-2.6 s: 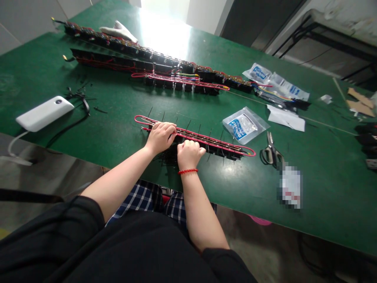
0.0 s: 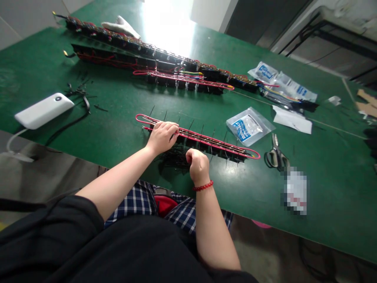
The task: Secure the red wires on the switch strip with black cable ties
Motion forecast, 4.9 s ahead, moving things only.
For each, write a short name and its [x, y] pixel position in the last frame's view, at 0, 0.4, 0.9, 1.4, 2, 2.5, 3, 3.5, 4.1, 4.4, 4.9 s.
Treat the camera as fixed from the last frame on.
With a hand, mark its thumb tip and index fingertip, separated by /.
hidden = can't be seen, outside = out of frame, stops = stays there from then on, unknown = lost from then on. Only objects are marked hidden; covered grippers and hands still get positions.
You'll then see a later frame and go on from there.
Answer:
right hand: [193, 152]/[188, 163] [192, 152]/[188, 152] [187, 149]/[183, 146] [184, 146]/[183, 144] [186, 145]/[182, 144] [186, 146]/[181, 144] [187, 146]/[182, 142] [187, 146]/[182, 143] [189, 146]/[184, 142] [189, 147]/[184, 140] [187, 145]/[185, 137]

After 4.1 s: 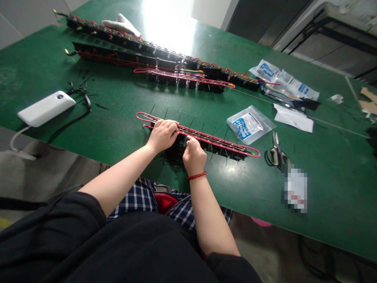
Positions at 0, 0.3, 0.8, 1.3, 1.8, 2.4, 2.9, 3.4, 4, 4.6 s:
right hand: [189, 144]/[185, 140] [189, 145]/[185, 138] [188, 143]/[185, 135] [185, 143]/[182, 144] [186, 144]/[181, 142] [187, 143]/[182, 141] [186, 143]/[181, 142] [186, 144]/[182, 141] [193, 145]/[186, 138] [212, 149]/[214, 138]

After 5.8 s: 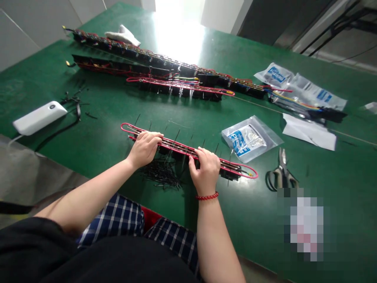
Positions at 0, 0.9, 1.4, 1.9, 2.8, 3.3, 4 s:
short black switch strip with looped red wires: [184, 153] [189, 156] [188, 159] [188, 162] [189, 160] [190, 159] [186, 160]
left hand: [157, 144]/[161, 144] [159, 149]/[163, 147] [158, 152]/[159, 147] [151, 151]/[160, 152] [154, 150]/[160, 150] [156, 148]/[158, 149] [156, 148]/[157, 149]
right hand: [192, 157]/[193, 150] [194, 158]/[197, 152] [197, 162]/[200, 157] [198, 165]/[202, 157] [198, 163]/[201, 155] [198, 163]/[201, 155] [173, 184]/[169, 183]

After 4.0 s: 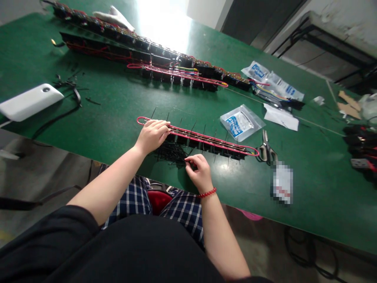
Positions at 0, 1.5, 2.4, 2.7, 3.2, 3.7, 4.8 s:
black cable tie: [185, 160] [194, 155] [194, 154] [196, 154] [200, 151] [198, 152] [194, 154]
right hand: [188, 163]/[185, 162] [197, 155]/[194, 153] [198, 154]/[197, 152] [199, 154]/[199, 152] [201, 153]/[200, 151] [200, 152]/[199, 149] [196, 153]/[195, 154]

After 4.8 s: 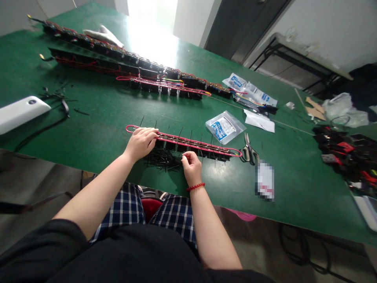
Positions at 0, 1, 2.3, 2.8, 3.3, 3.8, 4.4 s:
short black switch strip with looped red wires: [186, 145] [187, 145] [186, 144] [186, 145] [188, 143] [195, 129] [199, 127]
black cable tie: [182, 156] [182, 155] [179, 150] [177, 136] [179, 128] [186, 114] [188, 110]
left hand: [155, 139]/[158, 138] [157, 138]/[157, 140] [157, 137]/[157, 140] [157, 137]/[158, 139] [158, 133]/[158, 136] [167, 121]/[167, 122] [174, 115]/[173, 117]
right hand: [183, 156]/[182, 156] [183, 156]/[182, 156] [179, 142]/[180, 142] [176, 127]/[177, 127] [177, 119]/[178, 121] [186, 106]/[187, 109] [192, 101]/[192, 105]

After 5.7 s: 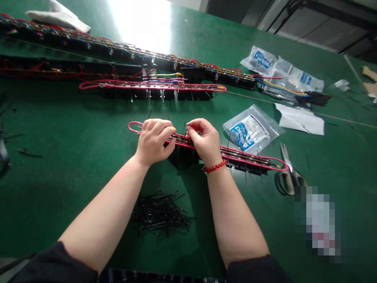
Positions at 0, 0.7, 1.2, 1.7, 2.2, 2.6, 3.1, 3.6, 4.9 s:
black cable tie: [187, 131] [185, 133] [182, 136] [181, 137] stops
left hand: [173, 138]/[175, 135] [177, 151]/[182, 137] [177, 143]/[179, 136] [179, 142]/[179, 138] [181, 140]/[178, 142] [181, 140]/[177, 139] [178, 138]/[177, 137] [179, 139]/[176, 138] [180, 138]/[177, 140]
right hand: [187, 126]/[187, 127] [186, 130]/[185, 130] [186, 134]/[185, 136] [185, 135]/[183, 137] [183, 136]/[182, 137] [182, 136]/[181, 136] [181, 136]/[179, 136] [180, 138]/[187, 137] [181, 136]/[192, 139]

